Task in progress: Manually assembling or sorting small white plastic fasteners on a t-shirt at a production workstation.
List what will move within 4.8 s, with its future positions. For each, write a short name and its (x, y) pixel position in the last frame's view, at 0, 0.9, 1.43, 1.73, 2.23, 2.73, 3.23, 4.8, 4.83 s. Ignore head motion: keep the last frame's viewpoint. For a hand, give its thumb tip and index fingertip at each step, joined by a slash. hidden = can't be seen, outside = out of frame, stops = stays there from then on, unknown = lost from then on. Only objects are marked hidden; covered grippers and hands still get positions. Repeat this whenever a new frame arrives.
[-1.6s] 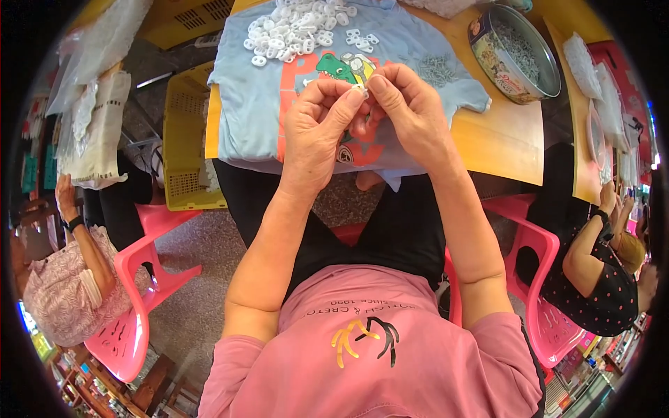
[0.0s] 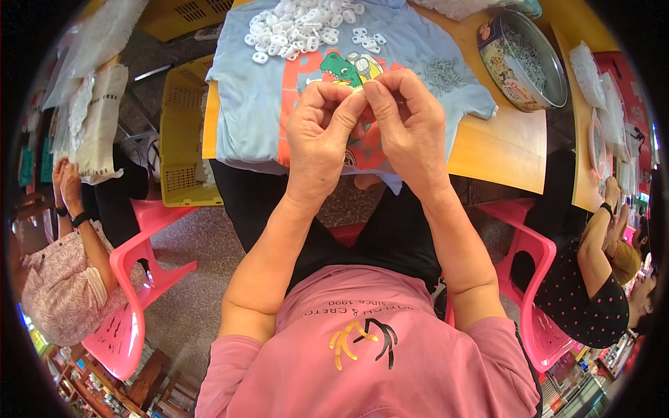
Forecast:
small white plastic fastener base: (360, 90) (367, 90) (368, 97) (364, 91) (363, 98) (368, 103) stops
left hand: (358, 98)/(355, 98) (366, 99)/(368, 108) (369, 104)/(375, 117) (369, 101)/(374, 114) (354, 99)/(363, 111) (356, 102)/(365, 118) stops
right hand: (368, 88)/(371, 91) (380, 84)/(379, 88) (380, 92)/(382, 98) (377, 90)/(379, 95) (398, 80)/(394, 81) (381, 110)/(386, 102) (373, 109)/(378, 107) (379, 111)/(379, 108) (378, 112)/(378, 108)

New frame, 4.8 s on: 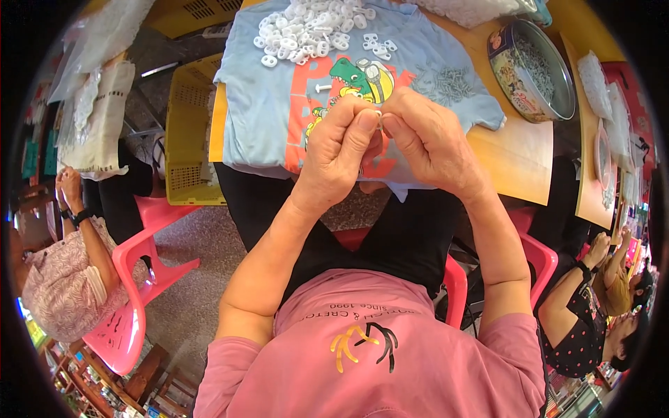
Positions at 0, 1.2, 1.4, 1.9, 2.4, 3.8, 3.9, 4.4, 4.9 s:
small white plastic fastener base: (378, 113) (367, 106) (368, 105) (358, 99) (352, 101) (371, 109) (371, 109) (367, 105) (361, 104)
white oval plastic fastener cover: hidden hidden (352, 37) (395, 68) (395, 94) (387, 99) (387, 99) (376, 99) (367, 100)
left hand: (370, 115)/(378, 127) (358, 105)/(366, 123) (360, 105)/(367, 122) (346, 101)/(364, 109) (338, 100)/(361, 106) (362, 108)/(377, 108) (362, 107)/(376, 110) (359, 105)/(373, 109) (351, 107)/(368, 109)
right hand: (388, 122)/(388, 119) (348, 49)/(348, 38) (360, 38)/(351, 24) (411, 67)/(389, 53) (401, 102)/(397, 76) (403, 103)/(394, 88) (402, 103)/(393, 89) (389, 106)/(383, 91) (380, 104)/(374, 90)

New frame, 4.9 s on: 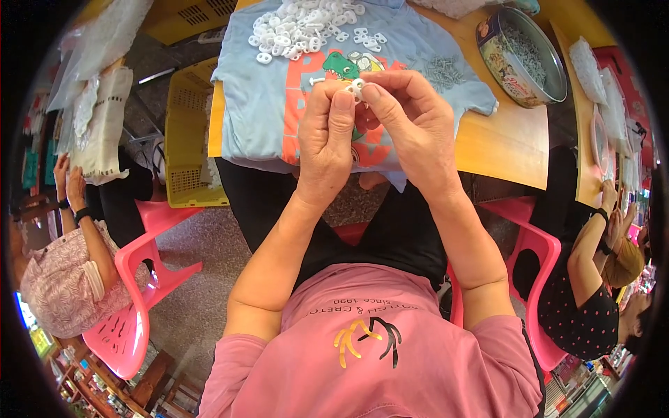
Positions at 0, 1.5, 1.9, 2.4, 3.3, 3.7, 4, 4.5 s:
small white plastic fastener base: (352, 92) (350, 115) (337, 72) hidden hidden hidden hidden hidden
white oval plastic fastener cover: (358, 88) (352, 112) (338, 69) hidden hidden hidden hidden hidden
small white plastic fastener base: hidden hidden hidden hidden (357, 34) (375, 91) (388, 109) (387, 114)
left hand: (343, 95)/(359, 97) (354, 125)/(372, 92) (311, 90)/(330, 49) (378, 131)/(401, 121) (376, 121)/(392, 109) (369, 101)/(368, 87) (383, 118)/(382, 108) (380, 120)/(379, 112)
right hand: (370, 90)/(364, 78) (368, 114)/(360, 108) (350, 63)/(346, 51) (330, 9)/(331, 2) (364, 37)/(367, 27) (391, 92)/(379, 80) (401, 116)/(395, 104) (432, 69)/(432, 62)

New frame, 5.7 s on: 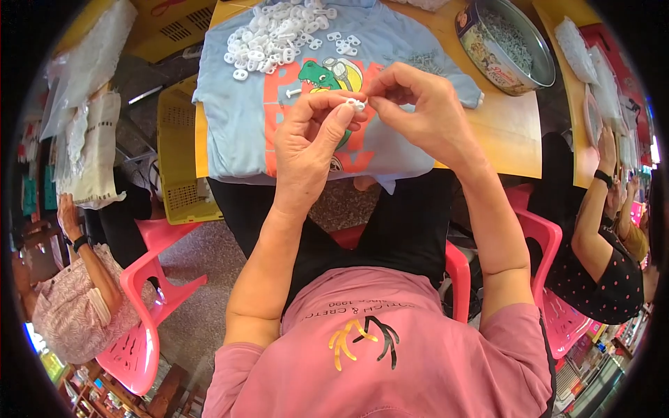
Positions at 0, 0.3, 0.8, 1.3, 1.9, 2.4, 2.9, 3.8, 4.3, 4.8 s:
small white plastic fastener base: (355, 104) (354, 102) (349, 99) (356, 105) (354, 102) (341, 94) (349, 96) (350, 102) stops
tiny metal wire spring: (367, 100) (364, 98) (361, 86) (362, 103) (358, 99) (356, 97) (354, 95) (353, 104) (361, 103) (358, 102)
right hand: (377, 101)/(376, 93) (375, 101)/(373, 91) (370, 92)/(369, 83) (367, 97)/(363, 97) (363, 100)/(363, 99) (354, 92)/(350, 92) (368, 91)/(364, 79) (362, 104)/(363, 99) (376, 97)/(378, 92) (369, 105)/(371, 99)

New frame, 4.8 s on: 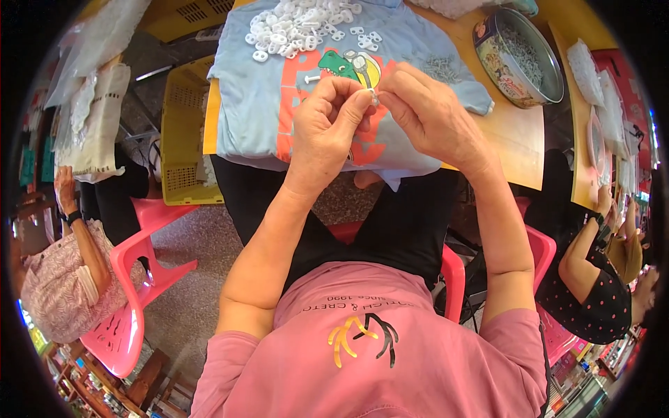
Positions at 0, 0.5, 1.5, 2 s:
right hand: (386, 99)/(389, 93) (382, 102)/(383, 97) (334, 47)/(328, 38) (382, 72)/(372, 62)

